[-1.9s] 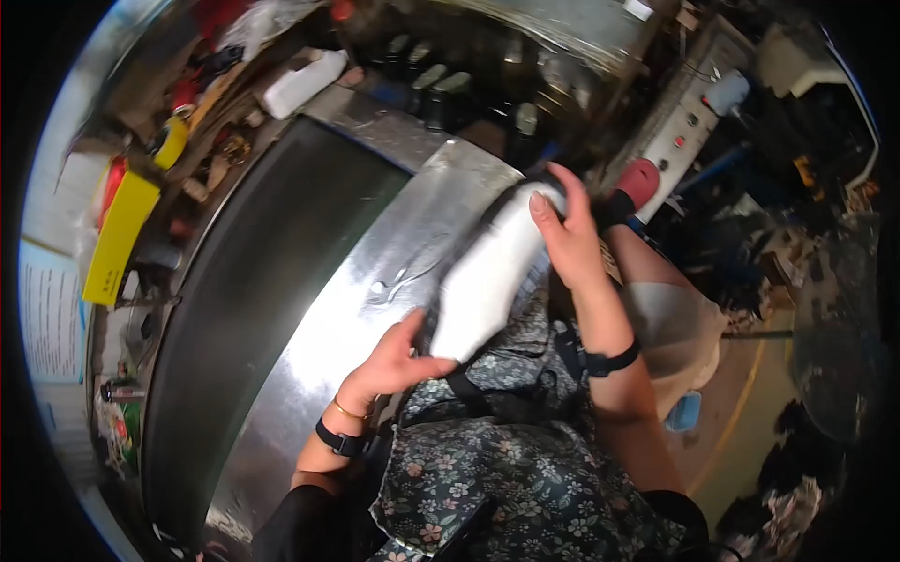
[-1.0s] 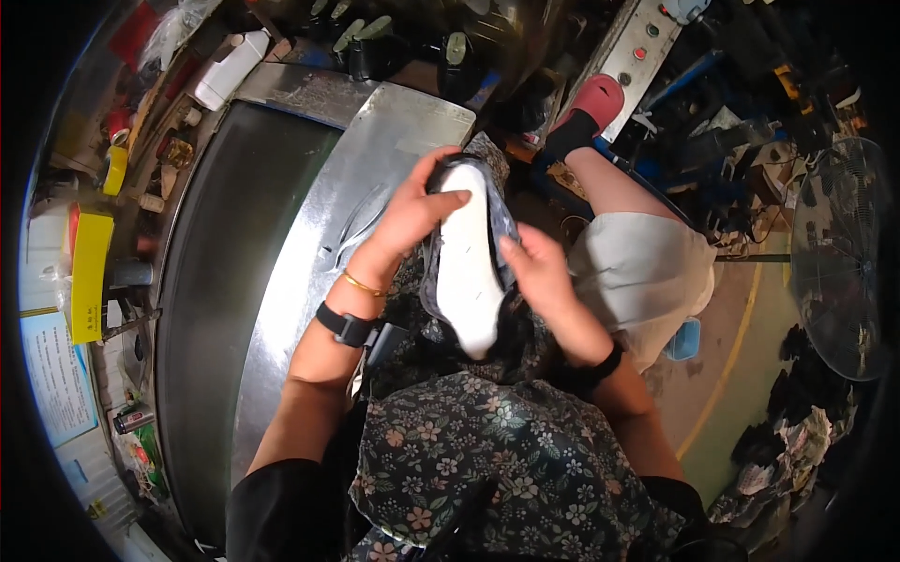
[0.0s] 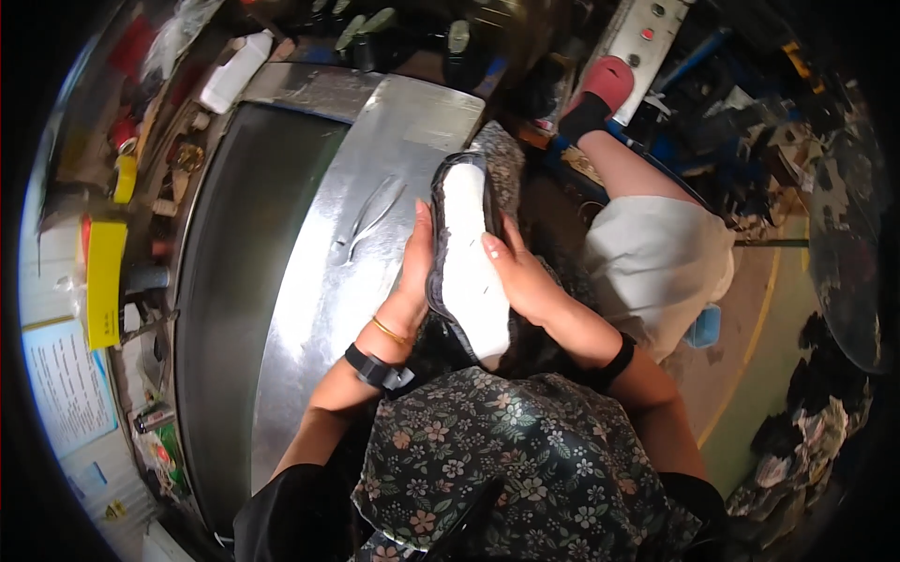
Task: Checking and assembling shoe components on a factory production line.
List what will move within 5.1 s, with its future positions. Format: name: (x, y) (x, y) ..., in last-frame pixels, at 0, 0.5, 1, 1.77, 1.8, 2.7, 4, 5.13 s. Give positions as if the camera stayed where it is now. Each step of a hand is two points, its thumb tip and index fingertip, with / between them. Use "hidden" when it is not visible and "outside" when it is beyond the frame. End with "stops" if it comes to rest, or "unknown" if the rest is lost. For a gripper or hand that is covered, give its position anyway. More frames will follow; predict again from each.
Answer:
black leather shoe on last with white insole: (471, 260) (456, 255) (460, 263) (462, 249) (460, 250) (470, 269) (476, 266) (498, 196)
left hand: (417, 196)/(444, 198) (419, 233)/(423, 242) (418, 223)/(416, 236) (408, 233)/(424, 224) (403, 216)/(426, 208) (472, 209)/(468, 165) (479, 347)/(462, 287) (401, 247)/(380, 186)
right hand: (486, 239)/(496, 209) (470, 239)/(490, 206) (466, 242)/(497, 207) (466, 252)/(490, 202) (464, 258)/(489, 206) (480, 193)/(462, 173) (458, 203)/(472, 168) (550, 166)/(517, 146)

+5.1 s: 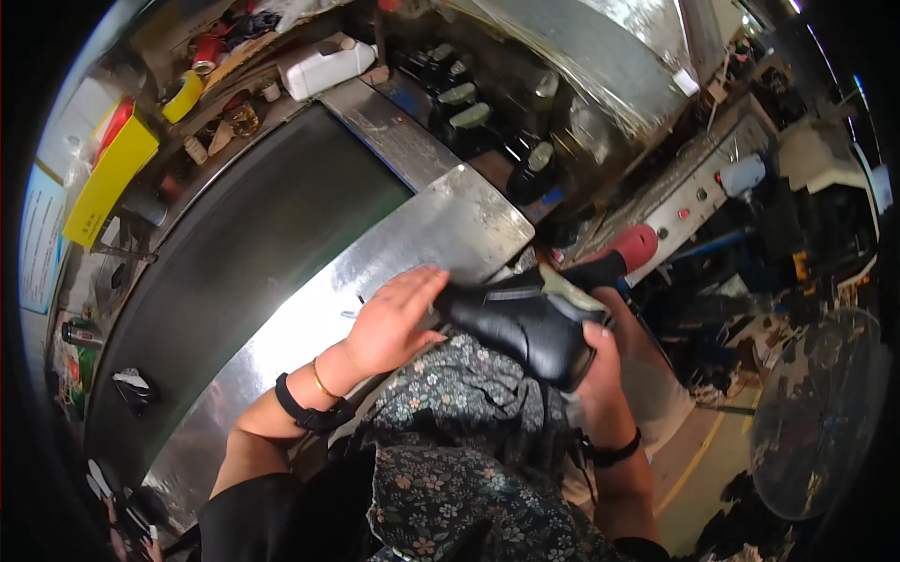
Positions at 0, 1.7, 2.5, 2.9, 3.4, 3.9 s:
black leather shoe on last with white insole: (523, 326) (486, 160) stops
black leather shoe on last with white insole: (135, 389) (180, 353) (560, 446) (570, 430) (549, 406) (527, 393)
left hand: (432, 340)/(443, 283) (198, 368)/(195, 374) (485, 370)/(483, 291) (488, 268)/(505, 287) (496, 331)/(502, 290) (500, 346)/(497, 306)
right hand: (583, 324)/(559, 294) (586, 321)/(582, 318) (493, 334)/(508, 302) (510, 324)/(514, 301) (490, 381)/(499, 363) (521, 357)/(494, 363)

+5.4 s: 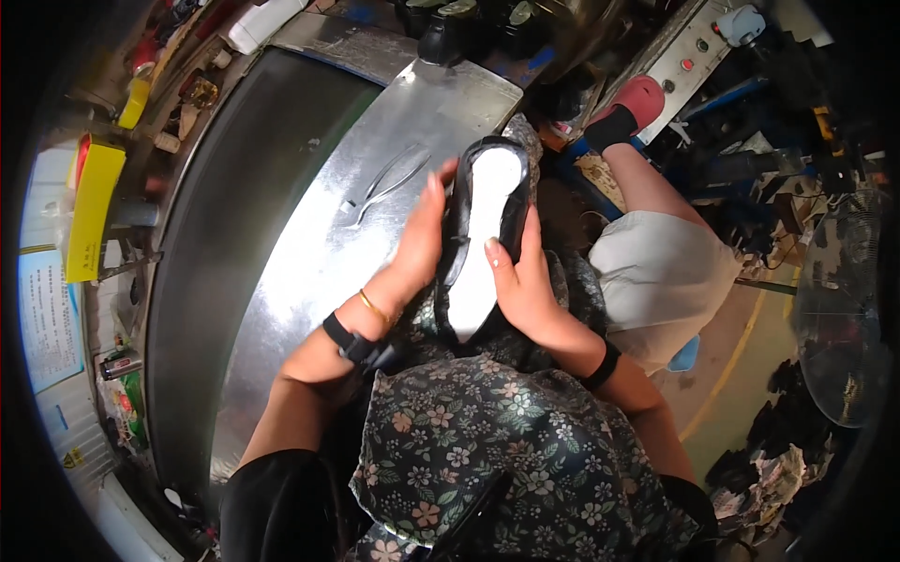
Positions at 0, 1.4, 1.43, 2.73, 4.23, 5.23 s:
black leather shoe on last with white insole: (482, 239) (436, 256) (415, 263) outside stops
left hand: (439, 176)/(468, 170) (422, 126)/(460, 166) (430, 143)/(449, 181) (456, 164)/(458, 161) (521, 266)/(527, 261) (521, 265)/(527, 261)
right hand: (489, 247)/(526, 202) (447, 262)/(438, 179) (437, 280)/(415, 199) (675, 201)/(677, 191) (647, 187)/(649, 183) (654, 187)/(654, 182)

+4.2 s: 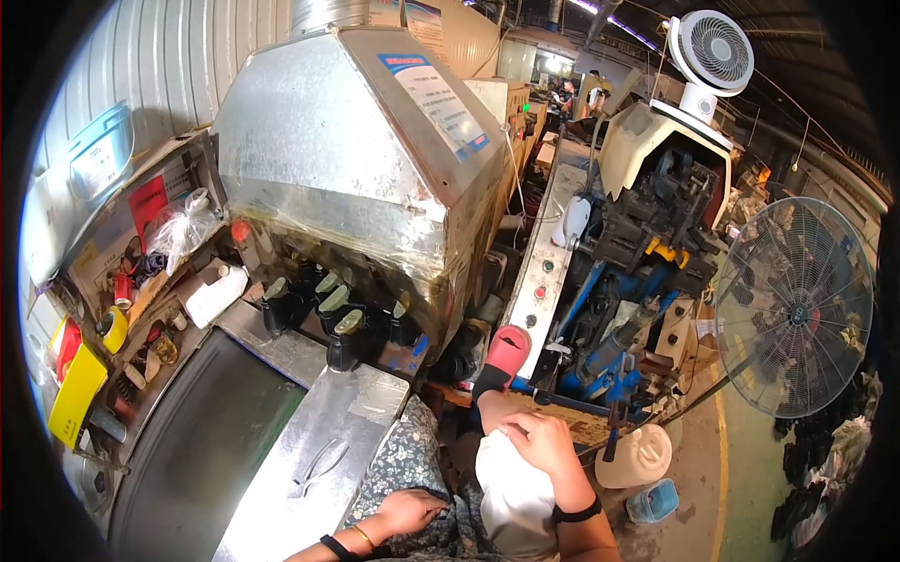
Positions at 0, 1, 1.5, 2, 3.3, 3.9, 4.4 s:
black leather shoe on last with white insole: hidden hidden hidden hidden (173, 545) (404, 479) (399, 495)
left hand: (440, 512)/(445, 507) (440, 511)/(445, 506) (441, 511)/(446, 507) (443, 512)/(447, 508) (189, 461)/(189, 464) (391, 524)/(379, 489) (390, 462)/(380, 437)
right hand: (507, 429)/(509, 424) (511, 426)/(513, 422) (511, 426)/(513, 420) (515, 427)/(516, 422) (536, 426)/(535, 416) (409, 416)/(418, 394) (406, 439)/(407, 428)

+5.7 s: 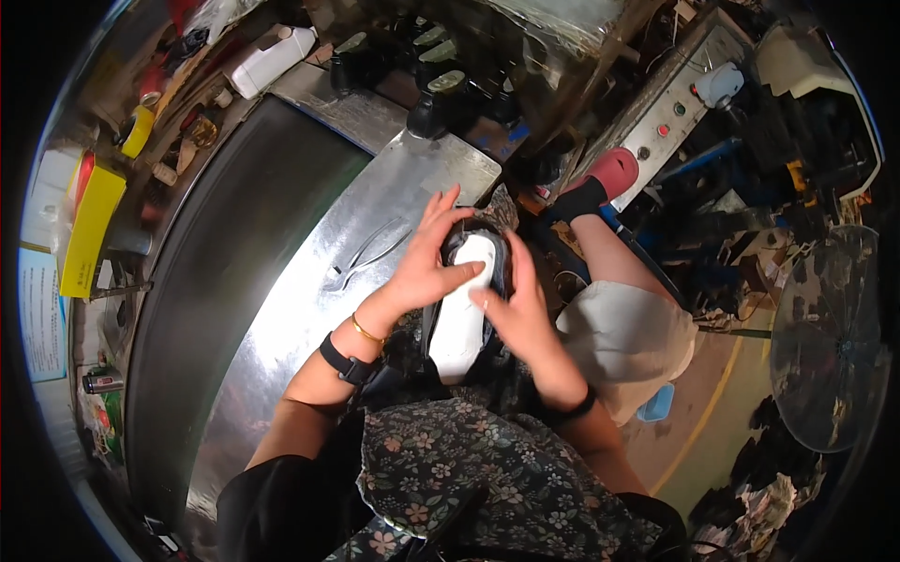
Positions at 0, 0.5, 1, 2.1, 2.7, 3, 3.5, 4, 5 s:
black leather shoe on last with white insole: (465, 302) (474, 327) (468, 335) (445, 294) (448, 305) (453, 319) (455, 323) (388, 311) (374, 73)
left hand: (474, 266)/(470, 211) (469, 284)/(458, 241) (465, 298)/(458, 249) (445, 240)/(424, 247) (441, 216)/(468, 219) (485, 245)/(496, 230) (486, 250)/(497, 231) (415, 236)/(416, 248) (307, 130)/(288, 121)
right hand: (474, 288)/(490, 254) (499, 337)/(505, 312) (521, 341)/(508, 324) (449, 308)/(491, 279) (458, 322)/(497, 277) (505, 238)/(486, 224) (498, 254)/(491, 228) (417, 375)/(387, 317) (673, 298)/(671, 292)

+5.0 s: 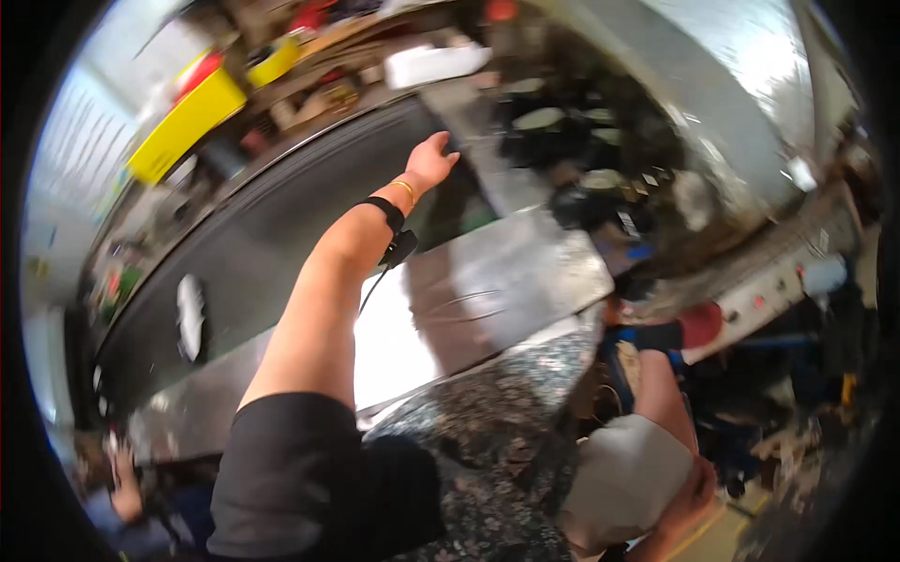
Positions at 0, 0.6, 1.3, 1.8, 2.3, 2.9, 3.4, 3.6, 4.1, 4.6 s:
black leather shoe on last with white insole: (191, 318) (197, 313) (408, 333) (529, 466) (534, 444) (533, 436) (544, 438) (534, 431) (513, 416) (515, 428)
left hand: (451, 154)/(435, 134) (214, 321)/(220, 325) (350, 340)/(371, 306) (565, 399)/(576, 344) (561, 375)/(593, 344) (563, 391)/(576, 354) (563, 389)/(578, 351) (560, 384)/(574, 347) (533, 345)/(513, 342) (552, 317)/(574, 334)
right hand: (698, 471)/(700, 464) (706, 459)/(709, 451) (591, 364)/(643, 300) (570, 370)/(580, 353) (535, 421)/(536, 411) (567, 405)/(538, 393) (568, 412)/(544, 405) (538, 429)/(561, 406) (523, 394)/(564, 375) (534, 422)/(570, 392)

